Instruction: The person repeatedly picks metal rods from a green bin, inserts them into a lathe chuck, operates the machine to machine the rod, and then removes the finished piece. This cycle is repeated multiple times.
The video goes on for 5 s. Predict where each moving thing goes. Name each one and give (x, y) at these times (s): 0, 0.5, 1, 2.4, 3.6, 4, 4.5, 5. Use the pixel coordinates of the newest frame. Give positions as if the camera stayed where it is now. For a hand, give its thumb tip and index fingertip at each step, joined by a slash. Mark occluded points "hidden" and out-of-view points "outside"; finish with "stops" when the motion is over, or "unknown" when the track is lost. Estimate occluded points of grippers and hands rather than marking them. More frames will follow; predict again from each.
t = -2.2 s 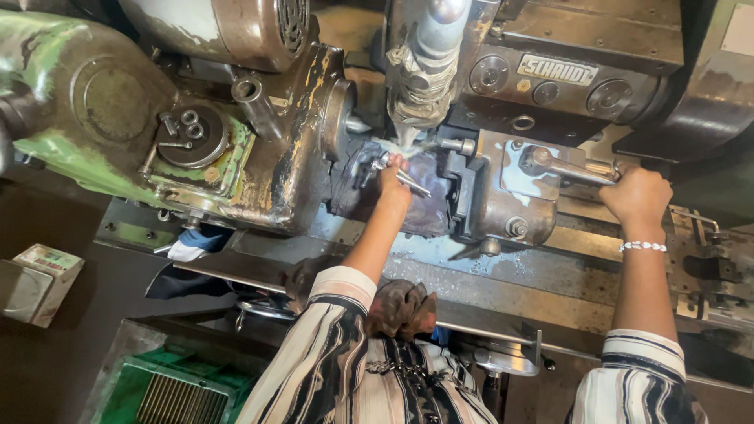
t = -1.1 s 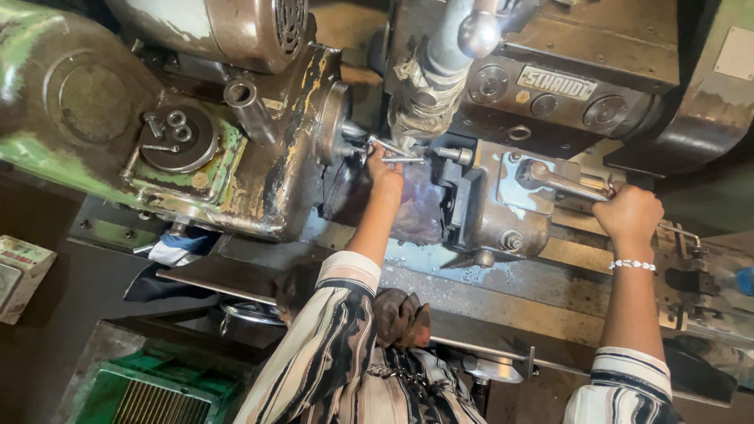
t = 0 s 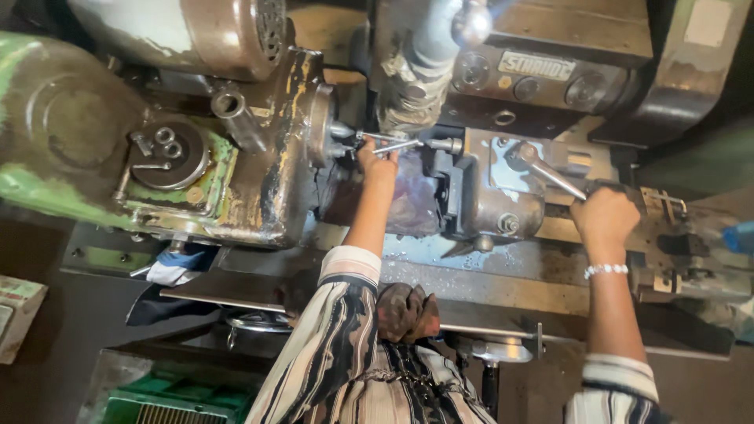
steel rod: (396, 147) (397, 149) (400, 150) outside outside outside outside outside
steel rod: (390, 138) (390, 140) (392, 141) (383, 175) stops
small metal drive clamp: hidden hidden hidden (256, 390) outside outside outside outside
small metal drive clamp: (359, 135) (360, 139) (361, 140) (347, 175) stops
steel tailstock lever with black knob: (558, 179) (559, 180) (568, 175) (553, 216) (553, 216) (553, 216) (553, 216) hidden
brown rag: (406, 312) (406, 312) (406, 312) (406, 312) (381, 372) (365, 365) (366, 345) (366, 345)
left hand: (362, 121)/(371, 126) (366, 127)/(368, 128) (368, 129)/(367, 126) outside/(285, 399) outside outside outside outside
right hand: (580, 199)/(594, 198) (580, 196)/(596, 194) (600, 185)/(622, 173) (331, 423)/outside outside outside (538, 422)/(547, 421) (537, 406)/(542, 398)

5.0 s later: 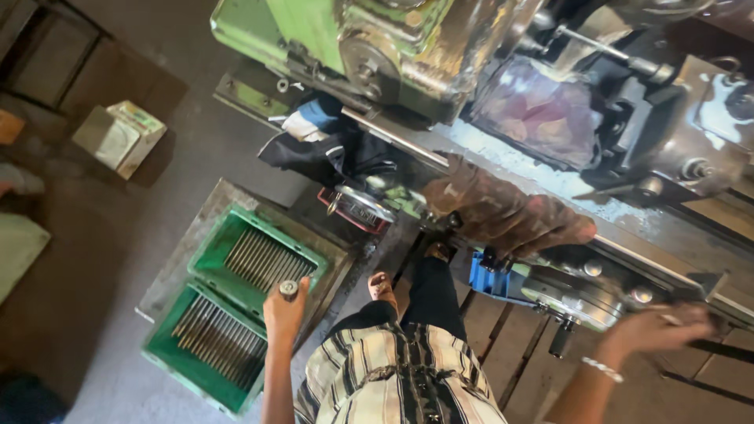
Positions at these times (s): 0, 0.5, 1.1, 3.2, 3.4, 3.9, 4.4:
steel rod: (287, 294) (353, 274) (371, 270) (215, 241) (218, 246) hidden hidden
small metal drive clamp: (289, 287) (355, 269) (373, 266) hidden hidden hidden hidden
left hand: (308, 280)/(294, 290) (370, 269)/(356, 280) (385, 258)/(377, 268) (213, 250)/(205, 236) (208, 297)/(203, 288) unknown
right hand: (689, 294)/(697, 291) (567, 251)/(573, 250) (393, 261)/(387, 270) (427, 285)/(434, 283) (429, 287)/(437, 286) (428, 282)/(435, 281) (441, 289)/(446, 286)

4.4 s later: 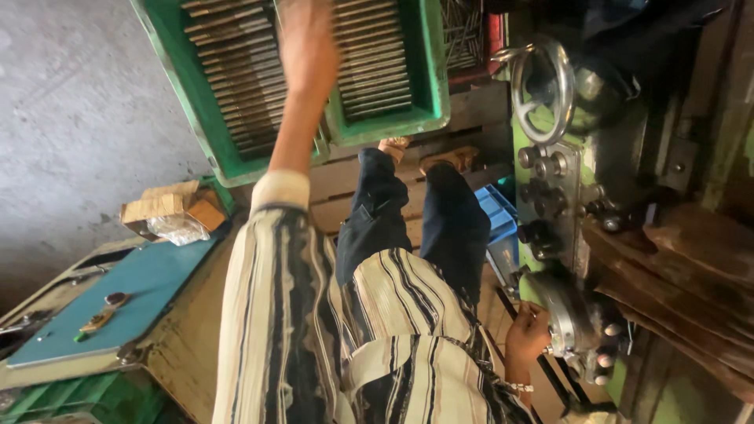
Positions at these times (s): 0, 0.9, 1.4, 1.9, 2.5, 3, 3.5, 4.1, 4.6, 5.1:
steel rod: hidden (230, 39) (239, 51) (457, 175) (582, 330) outside (628, 400) (694, 358) outside outside
small metal drive clamp: hidden hidden hidden (541, 268) (595, 324) (616, 394) (605, 370) (737, 355) outside outside
small steel key wrench: hidden hidden hidden hidden (589, 345) (597, 383) (666, 394) outside outside outside
right hand: (525, 295)/(529, 295) (513, 283)/(519, 285) (516, 282)/(523, 283) (543, 258)/(547, 257) (584, 348)/(602, 356) (609, 403)/(588, 382) (608, 354)/(587, 364) (741, 408)/outside outside outside

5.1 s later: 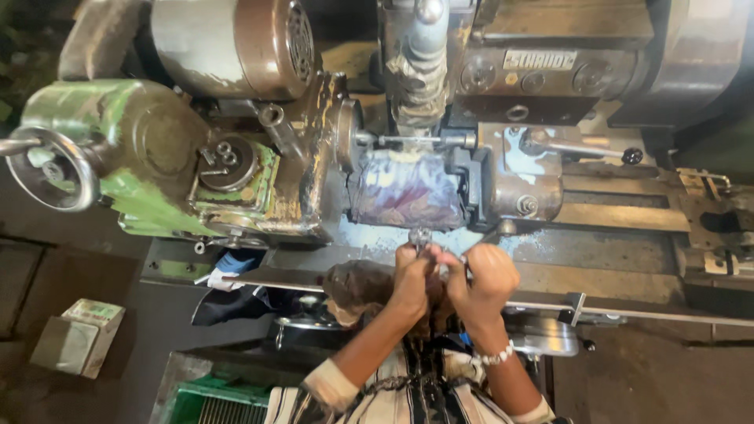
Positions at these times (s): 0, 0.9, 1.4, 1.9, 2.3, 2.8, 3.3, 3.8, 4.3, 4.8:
steel rod: (409, 139) (416, 123) (433, 162) (430, 153) (432, 152) (422, 140) (420, 137) (417, 143) (381, 181) (269, 352)
steel rod: (421, 253) (433, 145) (427, 161) (425, 148) (427, 148) (413, 137) stops
small metal drive clamp: (419, 239) (405, 173) (398, 146) (396, 144) (397, 142) (390, 135) (387, 134) (385, 137) (385, 137) hidden
small metal drive clamp: (382, 140) (382, 140) (386, 150) (385, 167) (388, 164) (381, 152) (378, 155) (378, 154) (358, 154) hidden
steel tailstock lever with black knob: (582, 150) (577, 135) (579, 140) (584, 141) (586, 140) (585, 139) (578, 152) (587, 144) stops
left hand: (436, 249)/(436, 255) (420, 108)/(413, 107) (411, 126)/(409, 123) (406, 134)/(402, 131) (412, 133)/(405, 131) (398, 123)/(397, 121) (391, 122)/(396, 123) (384, 131)/(388, 125) (376, 149)/(376, 148) (290, 339)/(283, 344)
right hand: (444, 251)/(467, 268) (583, 134)/(618, 136) (612, 144)/(623, 138) (614, 140)/(617, 131) (615, 142)/(620, 134) (612, 139)/(616, 128) (607, 164)/(621, 164) (738, 276)/(743, 281) (507, 287)/(508, 269) (371, 351)/(383, 356)

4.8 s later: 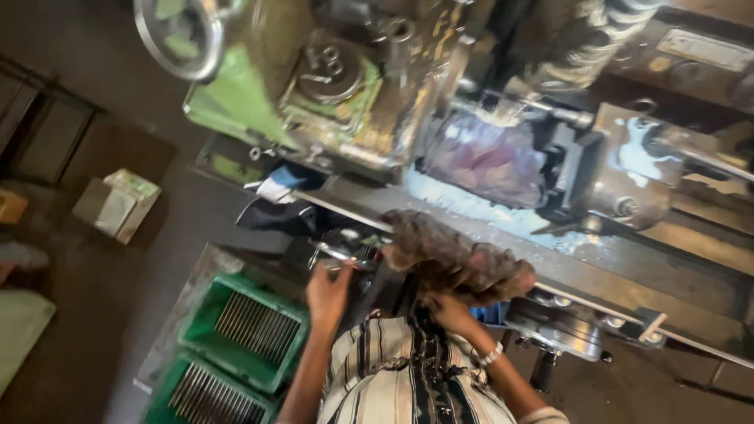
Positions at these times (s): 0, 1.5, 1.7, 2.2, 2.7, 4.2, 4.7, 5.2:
steel rod: (332, 269) (319, 330) (266, 359) (277, 349) hidden hidden hidden hidden
steel rod: hidden hidden hidden hidden hidden (324, 324) (328, 348) (333, 379)
small metal drive clamp: hidden (349, 307) (392, 330) (387, 347) (381, 364) (310, 322) (323, 337) (328, 368)
small steel key wrench: hidden hidden hidden hidden hidden (338, 315) (368, 331) (371, 367)
left hand: (349, 263)/(339, 264) (330, 320)/(321, 318) (283, 349)/(273, 331) (276, 350)/(277, 338) (235, 399)/(229, 389) (321, 324)/(330, 316) (317, 339)/(336, 335) (319, 367)/(344, 366)
right hand: (417, 296)/(424, 303) (369, 301)/(375, 298) (411, 321)/(418, 319) (392, 347)/(397, 344) (396, 347)/(404, 343) (337, 314)/(345, 309) (363, 332)/(371, 325) (366, 366)/(371, 364)

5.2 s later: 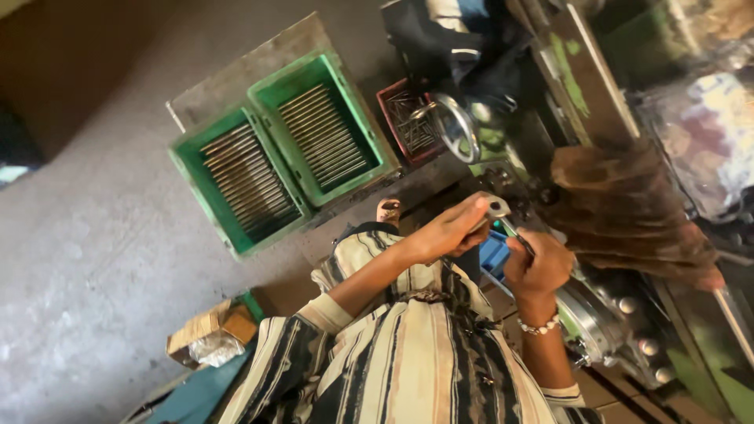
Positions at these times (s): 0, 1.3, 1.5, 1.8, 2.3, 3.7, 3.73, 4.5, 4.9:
steel rod: (481, 221) (485, 293) (486, 284) (514, 239) (623, 251) outside outside outside outside
small metal drive clamp: (496, 207) (483, 294) (484, 283) (542, 201) (673, 217) outside outside outside outside
small steel key wrench: (517, 238) hidden hidden (594, 243) (692, 251) hidden hidden hidden hidden
left hand: (481, 201)/(496, 217) (479, 303)/(498, 278) (487, 290)/(518, 274) (553, 212)/(550, 211) (688, 231)/(669, 237) outside outside outside outside
right hand: (511, 233)/(521, 235) (479, 272)/(484, 291) (504, 260)/(499, 281) (606, 247)/(614, 243) (682, 266)/(715, 261) outside outside outside outside

